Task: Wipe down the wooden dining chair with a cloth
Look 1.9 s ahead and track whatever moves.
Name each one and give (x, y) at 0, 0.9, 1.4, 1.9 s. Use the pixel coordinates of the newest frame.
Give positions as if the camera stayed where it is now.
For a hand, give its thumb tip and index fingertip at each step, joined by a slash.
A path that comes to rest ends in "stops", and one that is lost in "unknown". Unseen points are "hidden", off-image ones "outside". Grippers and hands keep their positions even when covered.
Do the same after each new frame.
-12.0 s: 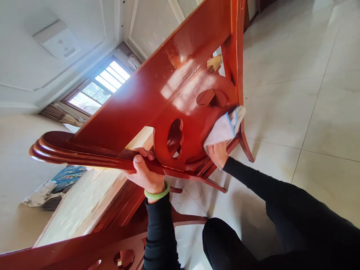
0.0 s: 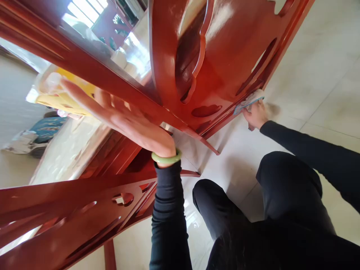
white cloth with blue trim: (250, 101) (212, 135) (253, 105) (237, 116)
left hand: (107, 112)/(92, 85) (191, 132)/(179, 125) (192, 132)/(180, 125) (191, 130)/(185, 122)
right hand: (242, 108)/(242, 103) (212, 139)/(210, 141) (249, 112)/(247, 105) (229, 124)/(230, 120)

